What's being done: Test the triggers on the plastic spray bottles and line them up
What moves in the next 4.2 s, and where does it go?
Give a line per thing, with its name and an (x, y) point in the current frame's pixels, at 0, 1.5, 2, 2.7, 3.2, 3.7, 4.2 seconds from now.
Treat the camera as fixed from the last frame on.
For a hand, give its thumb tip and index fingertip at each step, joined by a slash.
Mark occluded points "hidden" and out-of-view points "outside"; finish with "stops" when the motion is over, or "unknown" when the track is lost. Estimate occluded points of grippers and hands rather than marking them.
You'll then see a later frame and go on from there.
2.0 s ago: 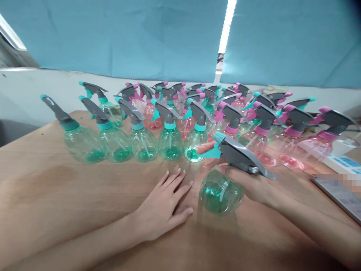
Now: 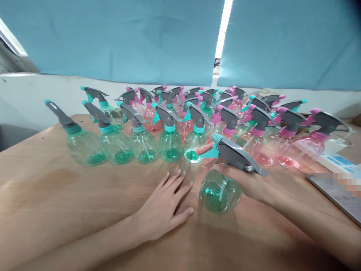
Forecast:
right hand: (216, 167)/(204, 156) (214, 167)/(200, 156) (219, 170)/(208, 169) (221, 171)/(236, 174) (218, 170)/(207, 164) (216, 168)/(201, 157) (216, 168)/(202, 157)

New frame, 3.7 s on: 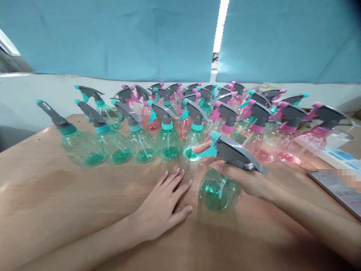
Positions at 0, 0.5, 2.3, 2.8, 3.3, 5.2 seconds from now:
green spray bottle with grey trigger head: (222, 182) (222, 182) (222, 182) (222, 182) (222, 181) (45, 220)
right hand: (214, 167)/(198, 156) (214, 166)/(199, 155) (215, 168)/(214, 172) unknown

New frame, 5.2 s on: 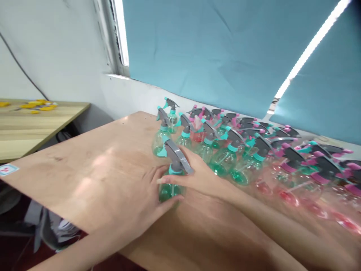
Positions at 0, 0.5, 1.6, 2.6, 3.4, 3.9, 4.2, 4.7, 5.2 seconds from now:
green spray bottle with grey trigger head: (172, 179) (137, 138) (143, 129) stops
green spray bottle with grey trigger head: (162, 136) (162, 136) (158, 145) (249, 209) (278, 208) (280, 208) (282, 208) stops
left hand: (179, 194)/(173, 169) (143, 144)/(134, 131) (138, 150)/(127, 133) (271, 251)/(253, 194) (254, 231)/(254, 202) (249, 226)/(249, 202) stops
right hand: (163, 183)/(165, 150) (163, 116)/(168, 107) (156, 122)/(157, 116) (263, 211)/(261, 174) (293, 194)/(299, 195) (292, 193)/(298, 193) (295, 190)/(298, 190) (293, 194)/(305, 198) (290, 190)/(282, 177)

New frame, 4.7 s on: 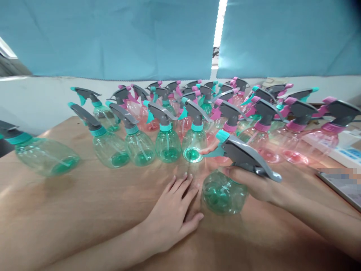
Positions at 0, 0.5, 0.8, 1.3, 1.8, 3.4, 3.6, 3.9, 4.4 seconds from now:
right hand: (225, 171)/(233, 174) (221, 167)/(207, 157) (221, 167)/(204, 153) (220, 165)/(203, 152) (220, 166)/(206, 154) (226, 170)/(224, 166) (223, 166)/(215, 164) (224, 169)/(213, 158) (224, 169)/(211, 166)

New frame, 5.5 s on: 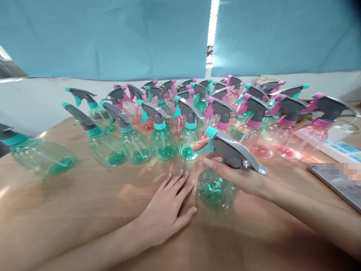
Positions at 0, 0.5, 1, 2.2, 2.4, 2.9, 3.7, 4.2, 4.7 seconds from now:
right hand: (204, 162)/(202, 153) (203, 170)/(199, 145) (212, 163)/(201, 152) (211, 164)/(196, 146) (209, 164)/(194, 145) (211, 165)/(199, 150) (211, 168)/(199, 152) (216, 168)/(213, 161) (207, 163)/(200, 147)

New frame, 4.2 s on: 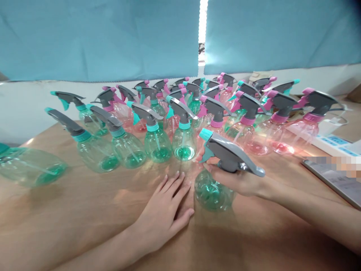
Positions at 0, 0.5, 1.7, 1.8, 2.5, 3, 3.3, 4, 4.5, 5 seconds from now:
green spray bottle with grey trigger head: (217, 182) (217, 181) (217, 182) (217, 182) (218, 183) (221, 185) (220, 183) (140, 229) (7, 233) (53, 177)
right hand: (211, 169)/(207, 163) (202, 165)/(194, 148) (202, 166)/(193, 151) (202, 166)/(194, 153) (200, 164)/(198, 156) (203, 161)/(205, 159) (202, 162)/(195, 150) (111, 206)/(106, 187) outside (61, 140)/(61, 118)

